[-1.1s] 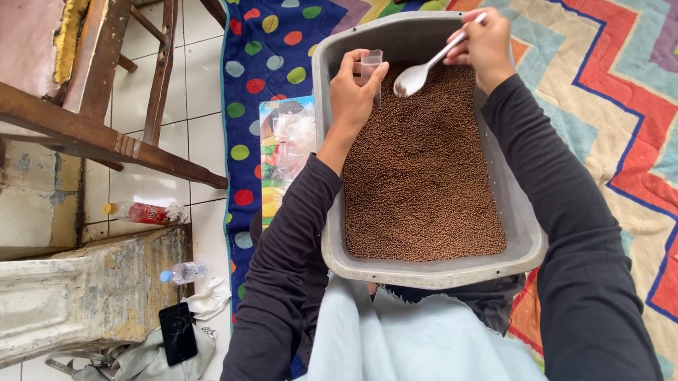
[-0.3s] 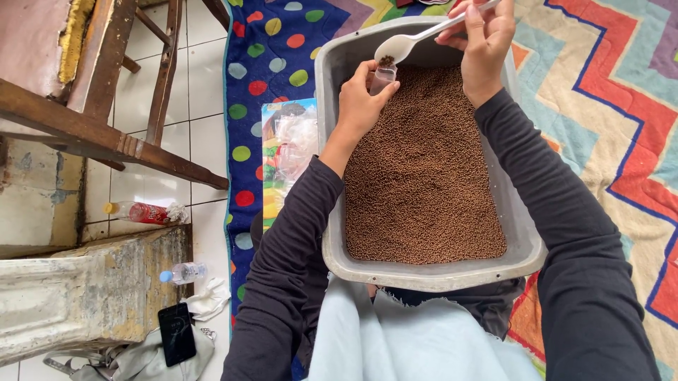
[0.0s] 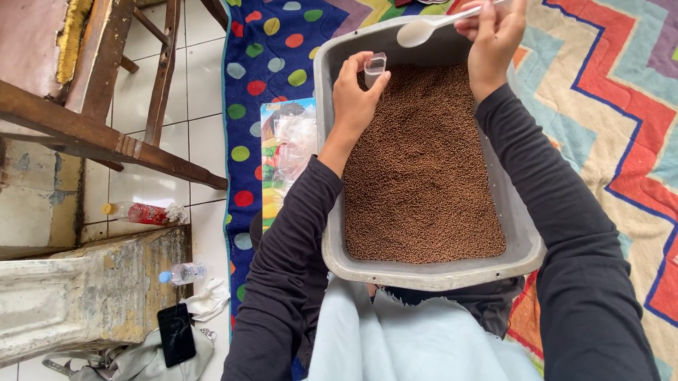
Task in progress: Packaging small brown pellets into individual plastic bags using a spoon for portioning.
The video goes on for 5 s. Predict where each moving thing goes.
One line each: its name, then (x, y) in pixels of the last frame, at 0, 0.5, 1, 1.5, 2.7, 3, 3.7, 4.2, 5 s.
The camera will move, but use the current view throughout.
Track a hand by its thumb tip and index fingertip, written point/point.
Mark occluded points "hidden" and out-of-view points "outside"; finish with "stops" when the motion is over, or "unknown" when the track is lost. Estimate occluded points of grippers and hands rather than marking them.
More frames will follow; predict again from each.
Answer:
white plastic spoon: (441, 22) (392, 190) (378, 137) (430, 42) (464, 134) (432, 64) (436, 62) (439, 89) (416, 73)
small clear plastic bag: (374, 69) (366, 57) (360, 53) (355, 49) (361, 54) (367, 56) stops
left hand: (385, 76)/(372, 57) (379, 64)/(363, 42) (374, 60)/(356, 38) (371, 55)/(352, 33) (375, 60)/(359, 37) (379, 63)/(365, 41) (385, 69)/(371, 45) (383, 68)/(369, 45) (380, 67)/(365, 48)
right hand: outside (391, 154)/(376, 159) (387, 96)/(380, 97) (461, 1)/(452, 1) (454, 94)/(450, 105) (442, 20)/(435, 26) (461, 15)/(449, 14) (445, 40)/(439, 47) (442, 30)/(434, 28)

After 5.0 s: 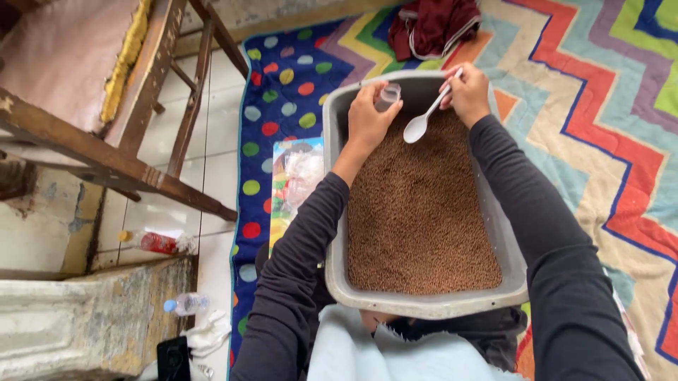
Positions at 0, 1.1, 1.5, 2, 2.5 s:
white plastic spoon: (429, 112) (419, 132) (438, 70) (422, 63) (430, 97)
small clear plastic bag: (388, 96) (374, 106) (382, 110) (382, 105) (377, 105)
left hand: (398, 104)/(386, 87) (386, 116)/(370, 90) (393, 122)/(382, 96) (391, 114)/(380, 94) (388, 113)/(373, 94)
right hand: (454, 78)/(447, 75) (435, 98)/(430, 97) (482, 44)/(482, 35) (465, 41)/(464, 30) (458, 64)/(451, 59)

